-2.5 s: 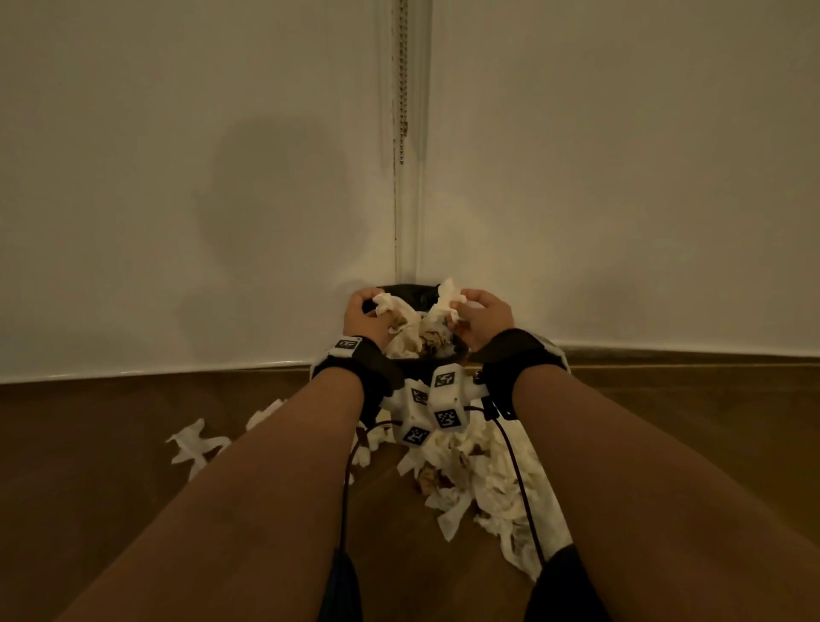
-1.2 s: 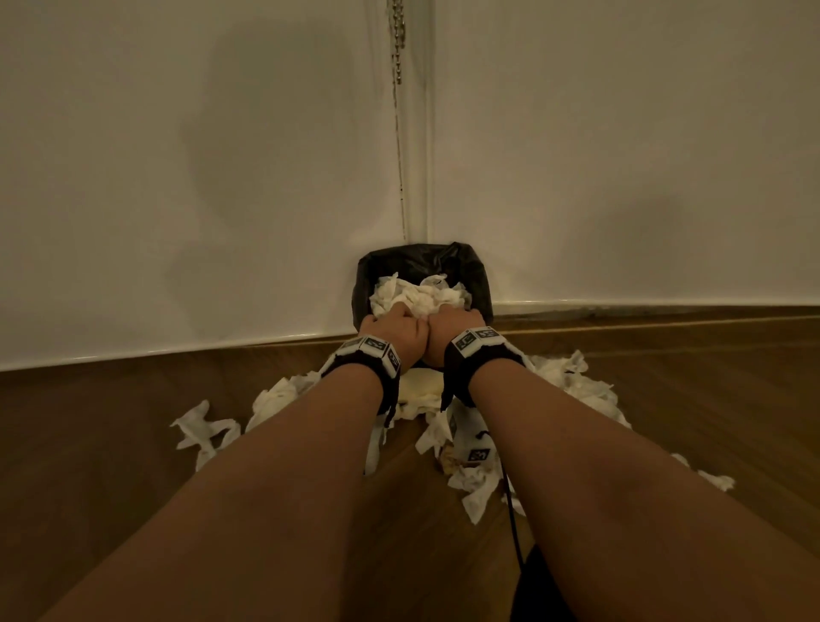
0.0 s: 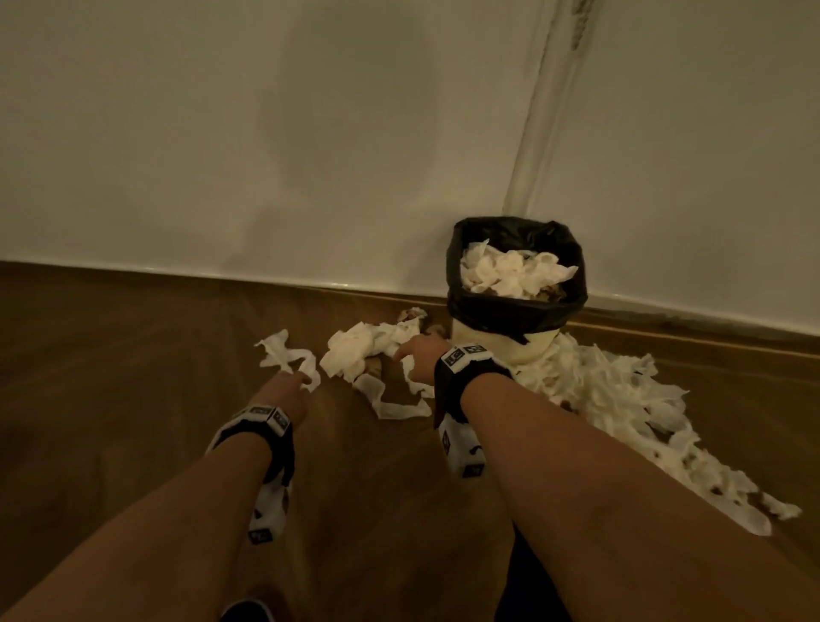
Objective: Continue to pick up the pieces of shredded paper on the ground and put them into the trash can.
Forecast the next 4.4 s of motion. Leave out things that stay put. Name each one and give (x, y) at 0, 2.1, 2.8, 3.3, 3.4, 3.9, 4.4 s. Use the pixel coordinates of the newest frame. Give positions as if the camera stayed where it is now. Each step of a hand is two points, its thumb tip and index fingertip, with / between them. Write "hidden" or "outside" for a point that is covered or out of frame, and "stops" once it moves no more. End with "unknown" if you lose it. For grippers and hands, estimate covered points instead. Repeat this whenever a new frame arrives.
twisted white paper strip: (287, 355) (353, 350) (432, 279) (511, 208) (507, 212) (484, 251) hidden
brown and white paper scraps: hidden (414, 326) (589, 198) (598, 212) (575, 211) (530, 257) (535, 246)
left hand: (303, 389)/(309, 378) (332, 359)/(335, 352) (452, 223)/(456, 203) (527, 205)/(514, 194) (518, 213)/(509, 203) (487, 276)/(480, 261) (400, 271)/(414, 251)
right hand: (406, 373)/(393, 361) (413, 310)/(415, 311) (568, 216)/(561, 200) (597, 212)/(583, 208) (572, 216)/(557, 213) (485, 274)/(499, 256) (463, 216)/(455, 207)

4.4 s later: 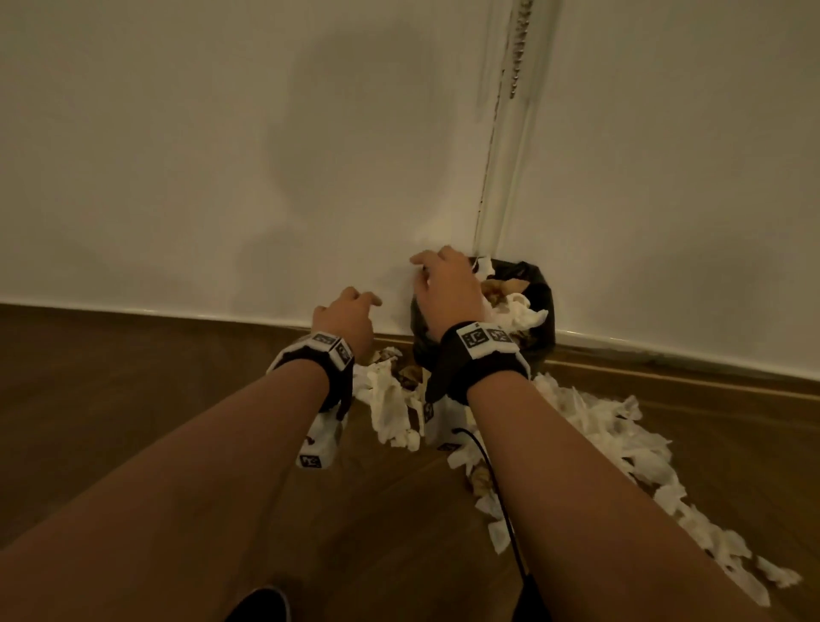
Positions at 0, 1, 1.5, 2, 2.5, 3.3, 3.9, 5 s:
long white tissue piece: hidden (343, 381) (337, 328) (466, 215) (494, 295) (468, 307) stops
bunch of white tissue strips: hidden hidden hidden hidden hidden (364, 398) (364, 398) (431, 244)
left hand: (362, 319)/(378, 297) (322, 416)/(321, 411) (322, 341)/(320, 342) (442, 238)/(432, 240) (461, 300)/(470, 292) (363, 429)/(373, 423) (360, 425)/(364, 420) (380, 273)/(378, 265)
right hand: (420, 266)/(414, 256) (364, 395)/(373, 384) (357, 329)/(355, 325) (491, 239)/(498, 237) (526, 293)/(521, 296) (377, 367)/(377, 376) (407, 429)/(410, 403) (449, 246)/(448, 239)

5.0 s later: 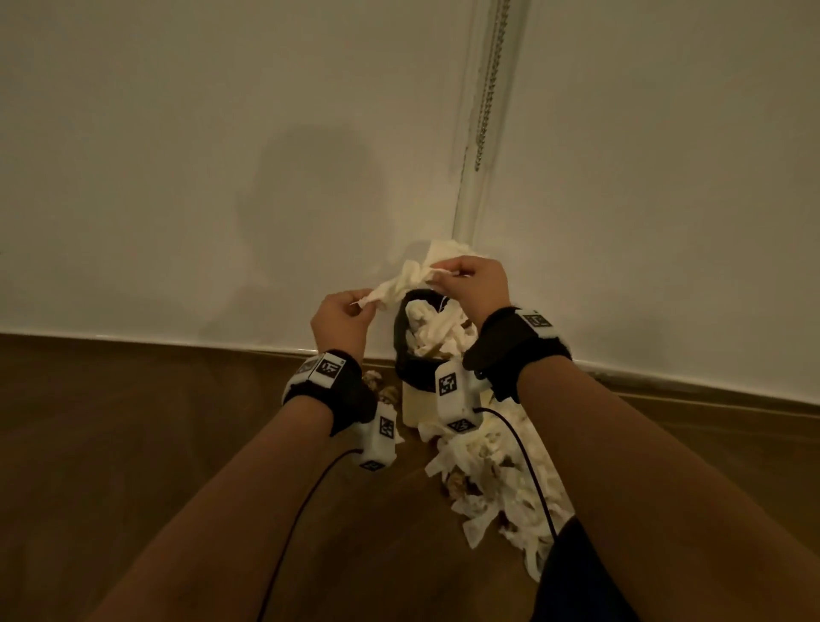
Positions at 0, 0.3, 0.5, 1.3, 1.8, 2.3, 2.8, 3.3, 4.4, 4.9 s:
bunch of white tissue strips: (413, 276) (452, 280) (455, 309) (453, 324) (463, 333) stops
loose clump of white paper: (314, 404) (314, 404) (314, 404) (314, 404) (314, 404) (314, 404) (314, 404) (314, 404) (320, 409) (338, 351)
small white paper wad: hidden hidden hidden hidden hidden hidden (365, 412) (364, 413) (391, 374) (432, 317)
left hand: (373, 298)/(371, 292) (421, 287)/(423, 278) (426, 315)/(428, 306) (438, 342)/(442, 333) (331, 371)/(339, 358) (316, 427)/(319, 412) (306, 457)/(308, 448) (306, 462)/(324, 439) (305, 405)/(308, 389) (344, 329)/(340, 328)
right hand: (429, 277)/(428, 271) (469, 281)/(465, 278) (481, 304)/(473, 305) (448, 345)/(455, 340) (413, 290)/(403, 292) (347, 419)/(344, 405) (373, 444)/(363, 433) (366, 457)/(366, 444) (389, 369)/(379, 362) (430, 315)/(415, 297)

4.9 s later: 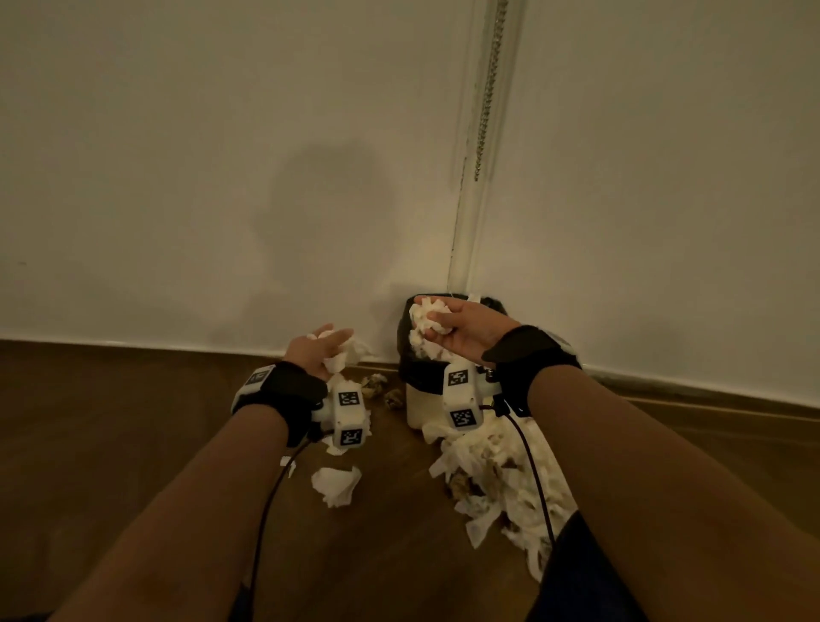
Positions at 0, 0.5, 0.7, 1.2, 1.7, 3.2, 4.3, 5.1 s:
loose clump of white paper: (340, 351) (353, 336) (380, 301) (416, 296) (437, 324) (428, 339) hidden hidden
small white paper wad: (432, 319) (483, 306) (505, 298) (521, 299) (454, 341) hidden hidden hidden
wide white paper scrap: (336, 485) (336, 485) (336, 485) (336, 485) (336, 485) (336, 485) (336, 485) (308, 469)
narrow white paper scrap: hidden (345, 438) (345, 438) (345, 438) (345, 438) (345, 438) (345, 438) (342, 459)
left hand: (347, 331)/(344, 330) (335, 342)/(347, 336) (366, 254)/(373, 275) (410, 289)/(419, 288) (427, 308)/(428, 296) (444, 359)/(436, 358) (350, 476)/(311, 445) (299, 481)/(300, 472)
right hand: (428, 317)/(415, 300) (481, 306)/(467, 290) (506, 298)/(492, 280) (519, 304)/(518, 279) (454, 340)/(449, 330) (438, 385)/(443, 372) (336, 426)/(339, 405) (339, 459)/(338, 455)

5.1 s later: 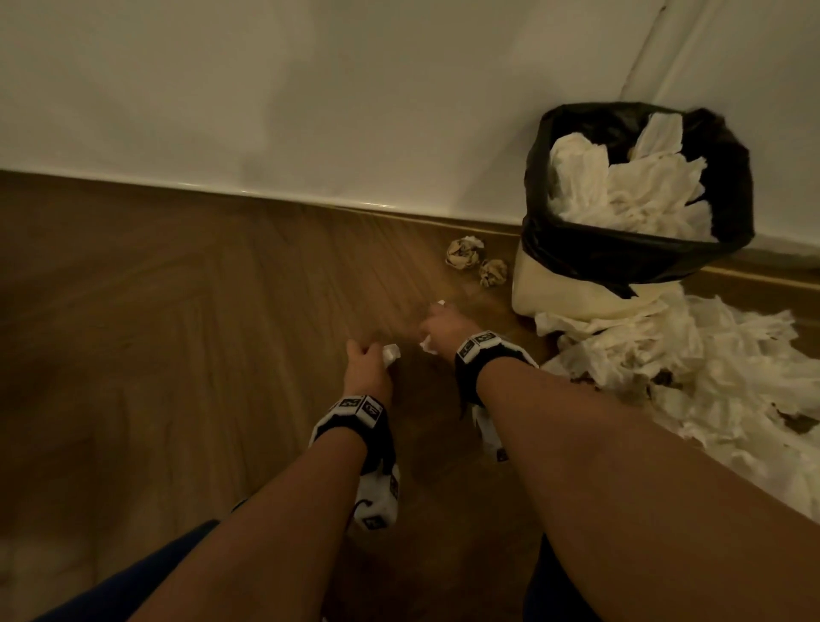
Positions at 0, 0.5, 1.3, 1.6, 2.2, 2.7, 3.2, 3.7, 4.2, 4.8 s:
wide white paper scrap: (389, 354) (395, 311) (752, 42) (668, 123) hidden hidden hidden hidden hidden hidden
narrow white paper scrap: (429, 341) (445, 283) (790, 149) (765, 147) hidden hidden hidden hidden hidden hidden
left hand: (379, 365)/(379, 352) (401, 295)/(394, 305) (663, 63)/(691, 39) (647, 130)/(638, 121) (632, 213)/(610, 220) (653, 214)/(624, 242) (483, 198)/(509, 168) (435, 250)/(435, 226) (449, 289)/(456, 237) (474, 267)/(484, 240)
right hand: (426, 344)/(424, 336) (448, 279)/(433, 277) outside/(801, 128) (790, 137)/(770, 135) (656, 213)/(655, 184) (661, 207)/(655, 198) (697, 110)/(686, 142) (479, 278)/(483, 265) (471, 275)/(486, 250) (471, 268)/(478, 254)

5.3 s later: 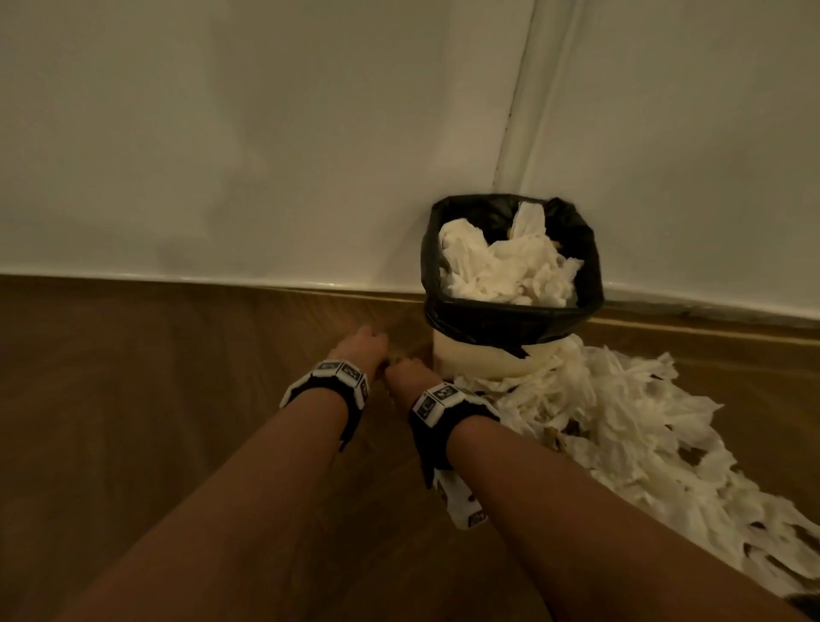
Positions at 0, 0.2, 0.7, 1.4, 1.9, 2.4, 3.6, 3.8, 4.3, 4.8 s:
crumpled brown paper ball with white fleck: hidden hidden (441, 285) (475, 246) (490, 227) (496, 238) (478, 241) stops
small crumpled brown paper ball: hidden hidden (495, 300) (579, 213) (502, 232) (511, 243) (516, 254) stops
left hand: (378, 364)/(376, 348) (375, 347)/(375, 335) (447, 288)/(438, 273) (484, 217)/(483, 192) (485, 213)/(460, 195) (488, 230)/(487, 217) outside outside outside outside/(735, 611)
right hand: (389, 388)/(386, 383) (392, 376)/(390, 373) (489, 318)/(484, 276) (562, 219)/(570, 204) (492, 231)/(502, 238) (519, 234)/(521, 238) outside outside outside (746, 614)/(734, 605)

